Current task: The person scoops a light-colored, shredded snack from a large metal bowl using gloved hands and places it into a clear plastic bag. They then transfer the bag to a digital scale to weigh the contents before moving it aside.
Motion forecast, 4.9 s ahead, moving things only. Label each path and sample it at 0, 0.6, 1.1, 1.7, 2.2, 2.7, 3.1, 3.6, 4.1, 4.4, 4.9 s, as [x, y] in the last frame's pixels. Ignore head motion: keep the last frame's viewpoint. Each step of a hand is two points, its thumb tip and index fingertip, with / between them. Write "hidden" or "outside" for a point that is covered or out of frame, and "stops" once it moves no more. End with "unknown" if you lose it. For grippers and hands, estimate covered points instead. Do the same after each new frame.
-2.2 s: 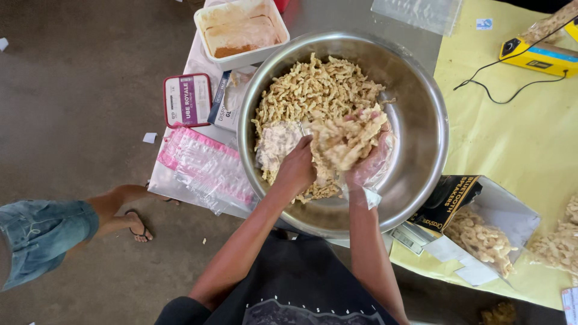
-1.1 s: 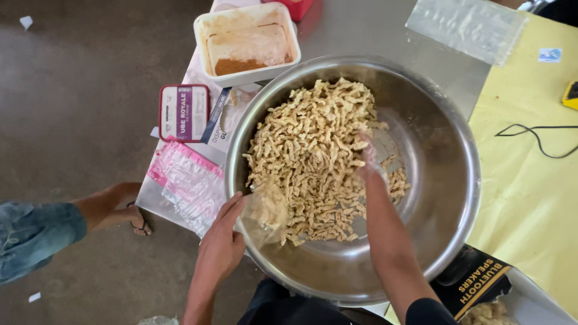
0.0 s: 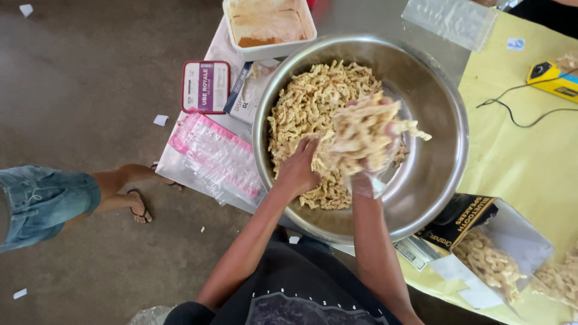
clear plastic bag of snacks: [323, 161] [320, 163] [299, 164] [303, 161] [318, 164] [325, 172] [328, 165] [305, 176] [322, 166] [328, 169] [344, 169]
left hand: [313, 181]/[317, 138] [304, 175]/[301, 142] [284, 181]/[286, 137] [300, 183]/[285, 141] [321, 181]/[300, 140] [317, 187]/[306, 144] [306, 181]/[311, 141] [295, 184]/[293, 139] [313, 187]/[317, 142] [321, 187]/[322, 145] [336, 174]/[343, 143]
right hand: [378, 140]/[378, 109] [366, 174]/[367, 157] [339, 157]/[323, 156] [357, 119]/[338, 110] [355, 140]/[345, 125] [326, 173]/[325, 148] [355, 170]/[355, 167] [302, 192]/[301, 187] [341, 174]/[344, 159] [345, 161]/[347, 148] [381, 201]/[383, 197]

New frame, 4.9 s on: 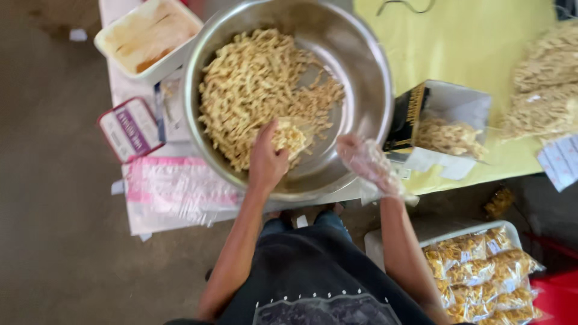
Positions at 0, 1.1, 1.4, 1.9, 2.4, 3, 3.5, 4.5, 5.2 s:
clear plastic bag of snacks: [291, 139] outside outside [557, 95] [504, 122] [469, 128] [476, 131] [451, 127] [451, 127]
clear plastic bag of snacks: [449, 138] [548, 107] outside [539, 84] [535, 80] stops
left hand: [287, 147]/[276, 118] outside outside [564, 102]/outside [501, 130]/[522, 97] [467, 134]/[487, 106] [472, 138]/[499, 108] [279, 180]/[275, 169] [255, 220]/[251, 210]
right hand: [338, 147]/[340, 142] outside outside outside [546, 110]/[546, 112] [441, 171]/[442, 168] [455, 166]/[452, 166] [353, 195]/[359, 196] [290, 168]/[292, 164]

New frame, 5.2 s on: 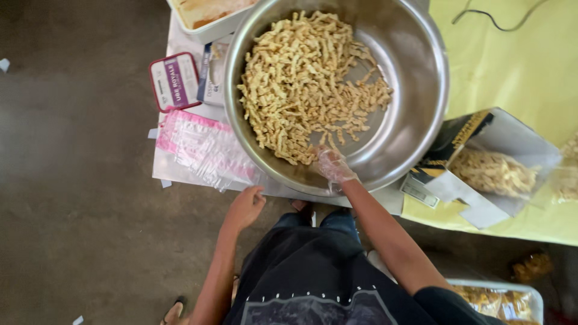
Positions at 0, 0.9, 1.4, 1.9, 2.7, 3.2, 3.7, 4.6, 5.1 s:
clear plastic bag of snacks: [492, 173] [492, 173] [492, 173] [492, 173] [492, 173] [492, 173] [492, 173] outside outside
left hand: [262, 199]/[260, 189] [264, 200]/[262, 191] [282, 202]/[280, 195] [268, 213]/[268, 208] [239, 250]/[243, 251] [247, 214]/[250, 214] [329, 183]/[322, 182] outside outside
right hand: [311, 159]/[314, 155] [444, 151]/[443, 139] [544, 181]/[544, 159] [414, 158]/[412, 157] [326, 154]/[328, 148] [408, 163]/[408, 153] [553, 180]/[566, 165] [508, 281]/[505, 274] [498, 286]/[493, 281]

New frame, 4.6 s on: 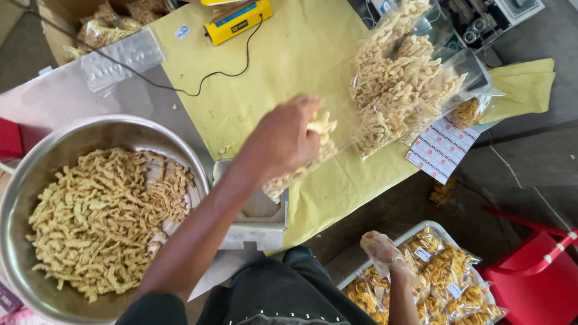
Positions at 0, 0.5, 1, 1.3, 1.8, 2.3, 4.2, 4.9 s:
clear plastic bag of snacks: [307, 152] [360, 94] [360, 90] [340, 102] hidden hidden hidden hidden
clear plastic bag: hidden hidden hidden hidden hidden hidden [102, 310] [78, 316]
left hand: [304, 135]/[311, 104] [364, 88]/[372, 71] [361, 82]/[361, 68] [174, 171]/[170, 164] outside [112, 306]/[96, 303] [117, 280]/[113, 281] [65, 314]/outside
right hand: [362, 245]/[361, 239] [362, 253]/[361, 249] [367, 239]/[367, 236] [328, 195]/[328, 191] [214, 230]/[218, 223] [179, 279]/[191, 266] [184, 214]/[196, 199] [176, 236]/[181, 235]

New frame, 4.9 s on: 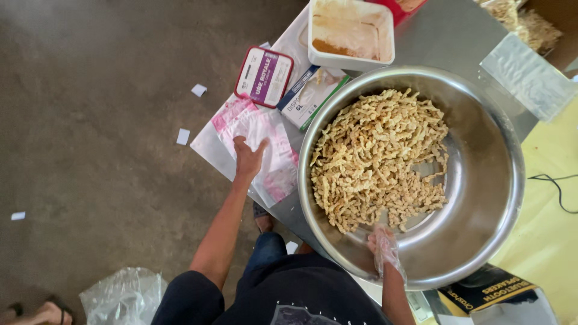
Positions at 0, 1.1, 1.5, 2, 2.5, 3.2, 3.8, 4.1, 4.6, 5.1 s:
clear plastic bag: [257, 149] [273, 220] [313, 228] [342, 172] [316, 161] [338, 173] [343, 182] [348, 181] [365, 178] [359, 180]
left hand: [263, 142]/[245, 137] [284, 190]/[296, 192] [277, 194]/[279, 202] [319, 158]/[314, 168] [312, 145]/[314, 156] [339, 149]/[328, 160] [345, 161]/[345, 149] [352, 165]/[355, 162] [355, 187]/[378, 183] [367, 210]/[385, 179]
right hand: [375, 219]/[375, 221] [318, 234]/[320, 201] [329, 219]/[331, 206] [379, 204]/[368, 201] [373, 148]/[359, 141] [419, 201]/[397, 177] [446, 232]/[424, 200] [451, 238]/[430, 205] [458, 235]/[436, 198] [429, 213]/[424, 192]

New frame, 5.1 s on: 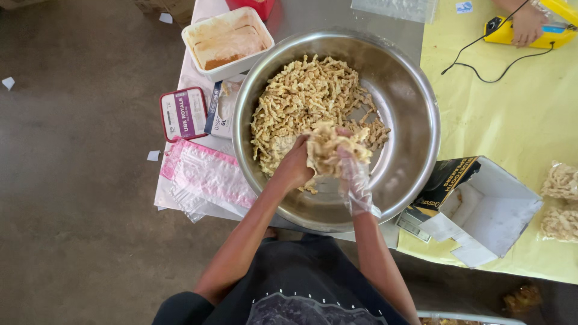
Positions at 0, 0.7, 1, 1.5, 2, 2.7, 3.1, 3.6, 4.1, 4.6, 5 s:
clear plastic bag: [294, 153] [285, 152] [284, 151] [292, 143] [305, 156] [285, 163] [280, 163] [302, 159] [317, 152] [302, 154] [284, 164]
left hand: [309, 174]/[312, 141] [276, 170]/[267, 137] [278, 169]/[268, 138] [291, 161]/[278, 126] [307, 175]/[286, 138] [274, 192]/[271, 149] [271, 189]/[264, 149] [300, 184]/[281, 143] [324, 175]/[297, 135] [297, 174]/[284, 136] [281, 189]/[268, 151]
right hand: [340, 149]/[338, 135] [367, 126]/[367, 128] [327, 107]/[321, 118] [342, 97]/[324, 93] [311, 143]/[315, 121] [366, 80]/[361, 83] [322, 107]/[311, 116] [335, 104]/[313, 96] [345, 120]/[336, 108] [365, 128]/[359, 130] [331, 153]/[326, 157]

